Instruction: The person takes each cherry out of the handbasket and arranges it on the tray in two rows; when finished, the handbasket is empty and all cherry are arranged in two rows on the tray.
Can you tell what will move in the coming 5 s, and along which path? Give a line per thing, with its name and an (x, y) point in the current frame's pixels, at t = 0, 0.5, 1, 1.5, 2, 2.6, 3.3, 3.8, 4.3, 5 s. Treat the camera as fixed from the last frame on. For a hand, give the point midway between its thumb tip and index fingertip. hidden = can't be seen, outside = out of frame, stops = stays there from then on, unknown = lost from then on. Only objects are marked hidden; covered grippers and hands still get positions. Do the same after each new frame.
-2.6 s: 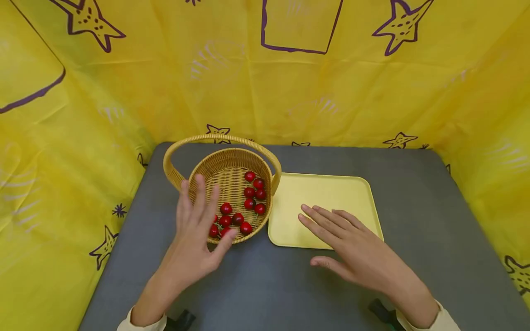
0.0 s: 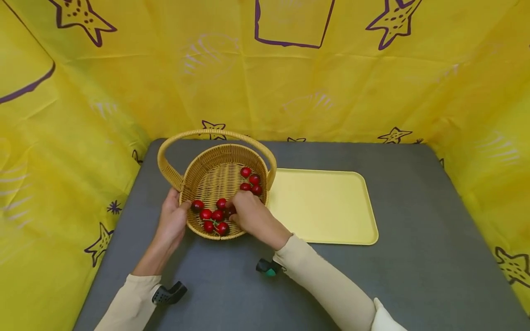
red cherry: (230, 209) (224, 203) (223, 200) (277, 193) (288, 181) (281, 179) stops
right hand: (224, 215) (218, 204) (218, 200) (277, 199) (287, 183) (279, 180) (280, 180) (278, 171) (212, 185) (213, 201)

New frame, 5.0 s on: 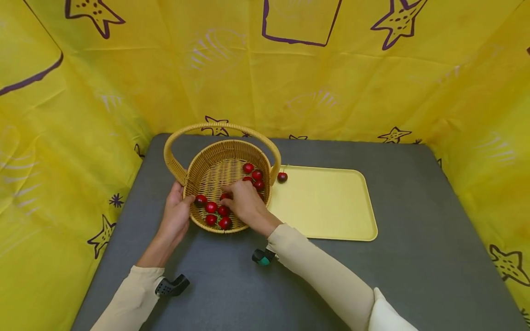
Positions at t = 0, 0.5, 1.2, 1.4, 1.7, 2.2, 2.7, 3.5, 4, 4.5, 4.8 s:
red cherry: (224, 197) (223, 198) (285, 192) (303, 186) (306, 182) (300, 178) stops
right hand: (216, 196) (214, 197) (281, 198) (301, 191) (302, 186) (295, 179) (292, 179) (291, 176) (279, 188) (231, 186) (209, 186)

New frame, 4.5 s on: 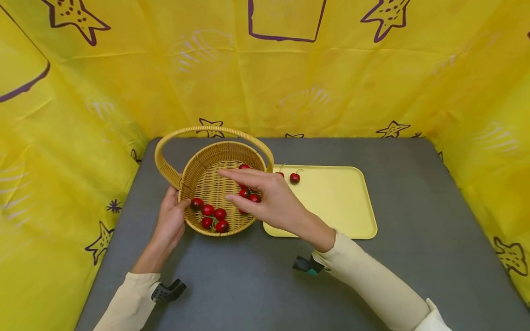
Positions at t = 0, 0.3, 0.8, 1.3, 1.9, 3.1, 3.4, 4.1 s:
red cherry: (196, 204) (196, 204) (196, 204) (197, 203) (197, 199) (310, 166) (313, 172) (310, 176)
right hand: (220, 188) (199, 189) (195, 195) (188, 201) (186, 199) (305, 169) (308, 173) (304, 176)

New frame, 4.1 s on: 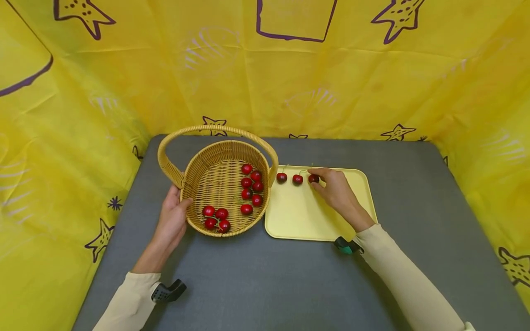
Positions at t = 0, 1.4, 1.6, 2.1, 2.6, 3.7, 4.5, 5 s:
red cherry: (247, 168) (247, 168) (247, 168) hidden hidden (237, 169) (224, 172) (217, 175)
right hand: (307, 178) (300, 151) (263, 168) (205, 177) (208, 166) (238, 172) (219, 170) (210, 173)

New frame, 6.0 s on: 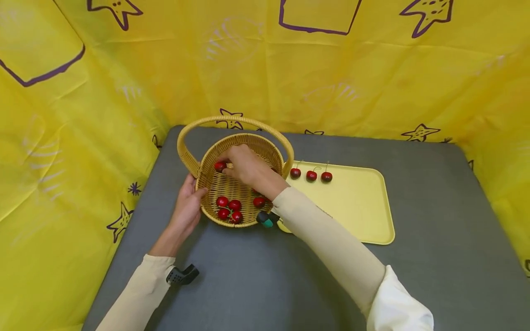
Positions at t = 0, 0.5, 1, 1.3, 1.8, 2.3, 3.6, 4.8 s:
red cherry: (220, 165) (238, 181) (340, 166) (349, 172) (343, 176) (340, 178) stops
right hand: (215, 167) (237, 182) (339, 170) (349, 175) (344, 177) (342, 179) (335, 155) (232, 201)

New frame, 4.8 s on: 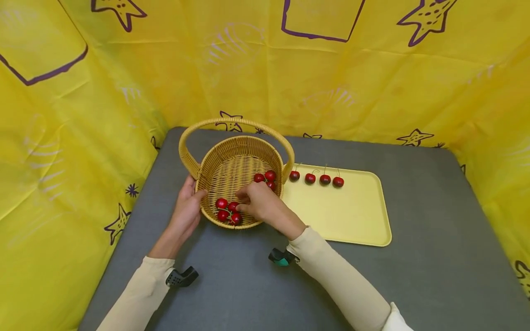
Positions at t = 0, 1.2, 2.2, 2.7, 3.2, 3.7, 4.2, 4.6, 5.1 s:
red cherry: (234, 207) (273, 203) (366, 182) (371, 177) (364, 178) (353, 182) stops
right hand: (231, 203) (273, 206) (368, 178) (370, 177) (365, 179) (353, 182) stops

